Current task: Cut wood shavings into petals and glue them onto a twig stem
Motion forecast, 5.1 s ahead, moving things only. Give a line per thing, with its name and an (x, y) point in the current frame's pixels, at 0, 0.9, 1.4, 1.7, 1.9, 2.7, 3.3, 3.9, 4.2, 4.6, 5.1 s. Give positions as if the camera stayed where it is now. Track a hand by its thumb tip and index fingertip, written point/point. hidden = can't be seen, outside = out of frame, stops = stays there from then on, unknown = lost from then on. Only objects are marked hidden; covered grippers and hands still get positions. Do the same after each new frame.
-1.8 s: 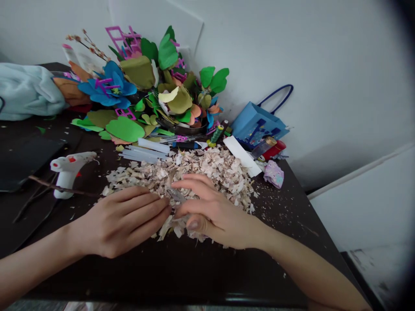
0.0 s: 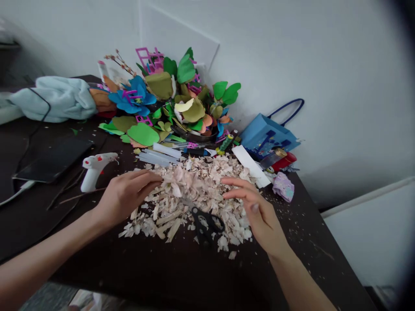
thin brown twig with wood-shaving blossoms: (135, 185) (148, 161) (150, 160) (150, 160) stops
left hand: (159, 183)/(162, 183) (159, 160)/(159, 159) (157, 158)/(158, 153) (157, 159)/(158, 153) (157, 159)/(158, 154) (187, 192)/(193, 193) (200, 254)/(187, 248) (195, 255)/(186, 248) (195, 255)/(188, 248) (195, 256)/(188, 250) (194, 259)/(187, 251)
right hand: (248, 202)/(223, 200) (227, 206)/(213, 210) (223, 208)/(211, 213) (223, 208)/(212, 213) (225, 208)/(214, 212) (227, 197)/(226, 209) (234, 212)/(232, 219) (235, 213)/(233, 219) (235, 215)/(233, 222) (235, 215)/(234, 222) (232, 219)/(231, 229)

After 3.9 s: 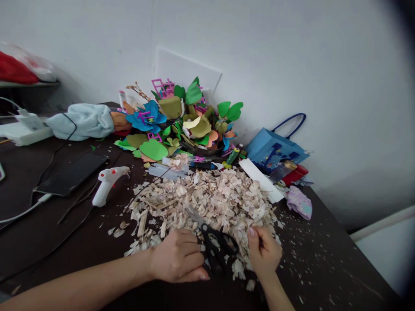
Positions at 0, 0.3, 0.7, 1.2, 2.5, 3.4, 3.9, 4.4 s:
black-handled scissors: (211, 236) (211, 236) (211, 236) (211, 236) (211, 234) (234, 216) (230, 218) (229, 218)
left hand: (210, 278)/(198, 269) (210, 277)/(200, 270) (210, 279)/(200, 272) (210, 282)/(200, 274) (216, 297)/(195, 292) (202, 227)/(197, 235) (189, 198)/(185, 202) (194, 193)/(187, 197)
right hand: (251, 230)/(248, 237) (251, 231)/(249, 240) (251, 232)/(250, 240) (248, 236)/(247, 249) (223, 252)/(224, 244) (234, 233)/(221, 236) (227, 237)/(216, 240) (224, 236)/(216, 237)

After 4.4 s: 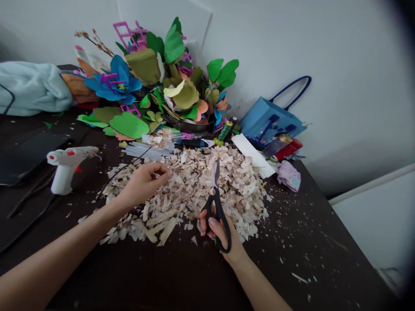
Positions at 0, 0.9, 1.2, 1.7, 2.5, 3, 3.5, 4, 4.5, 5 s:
black-handled scissors: (215, 199) (212, 189) (212, 189) (209, 191) (218, 188) (210, 190) (209, 190) (211, 192) (208, 196) (189, 211)
small pale wood-shaving petal: (172, 175) (190, 208) (190, 208) (188, 196) (192, 213) (192, 218) (193, 222) (193, 221) (178, 183) (168, 169)
left hand: (175, 174)/(169, 179) (195, 200)/(187, 210) (195, 208)/(190, 208) (188, 196)/(187, 195) (196, 212)/(190, 216) (196, 218)/(186, 222) (194, 219)/(188, 224) (199, 223)/(189, 228) (181, 183)/(173, 189) (168, 168)/(163, 174)
right hand: (208, 218)/(201, 218) (192, 215)/(196, 206) (192, 214)/(196, 207) (193, 216)/(197, 207) (198, 213)/(201, 208) (195, 217)/(199, 208) (196, 218)/(199, 208) (195, 219)/(200, 209) (199, 216)/(196, 220) (184, 227)/(191, 238)

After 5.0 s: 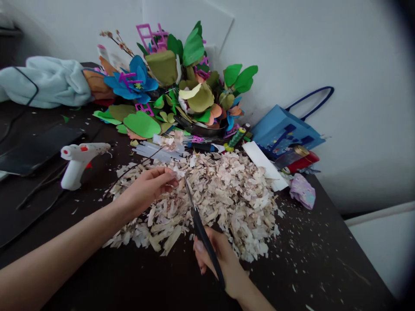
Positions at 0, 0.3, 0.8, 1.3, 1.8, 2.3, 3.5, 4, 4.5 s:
left hand: (180, 173)/(174, 178) (184, 175)/(176, 181) (185, 180)/(178, 184) stops

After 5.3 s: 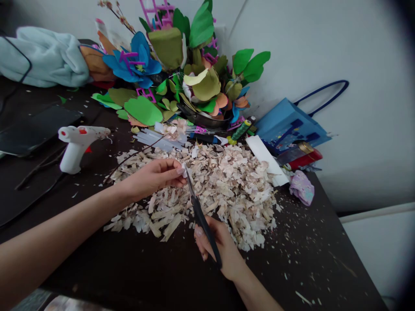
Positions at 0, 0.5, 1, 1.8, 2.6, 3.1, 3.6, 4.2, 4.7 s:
black-handled scissors: (197, 206) (196, 208) (195, 208) (197, 211) (238, 194) (235, 196) (230, 193) stops
small pale wood-shaving petal: (184, 171) (180, 171) (177, 173) (176, 180) (198, 199) (203, 216) (201, 220) (202, 227) (202, 223)
left hand: (188, 170)/(182, 176) (186, 173)/(181, 176) (183, 175)/(177, 177) (180, 184)/(176, 183) (204, 199)/(194, 204) (209, 213)/(201, 217) (204, 218)/(196, 218) (206, 226)/(197, 228) (205, 221)/(197, 223)
right hand: (193, 227)/(198, 238) (193, 229)/(201, 241) (193, 231)/(201, 241) (195, 231)/(206, 241) (205, 217)/(214, 208) (204, 223)/(213, 215) stops

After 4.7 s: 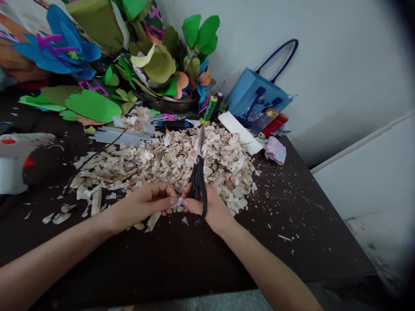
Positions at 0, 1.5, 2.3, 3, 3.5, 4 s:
black-handled scissors: (199, 167) (179, 185) (166, 201) (167, 196) stops
small pale wood-shaving petal: (178, 203) (156, 166) (136, 154) (137, 157) stops
left hand: (181, 201)/(175, 206) (159, 166)/(156, 171) (141, 155)/(141, 164) (142, 156)/(143, 164) (142, 155)/(142, 160) (144, 155)/(141, 159)
right hand: (178, 204)/(187, 194) (175, 218)/(176, 213) (158, 233)/(169, 228) (161, 226)/(170, 226) (167, 224)/(173, 225) (165, 224)/(173, 225)

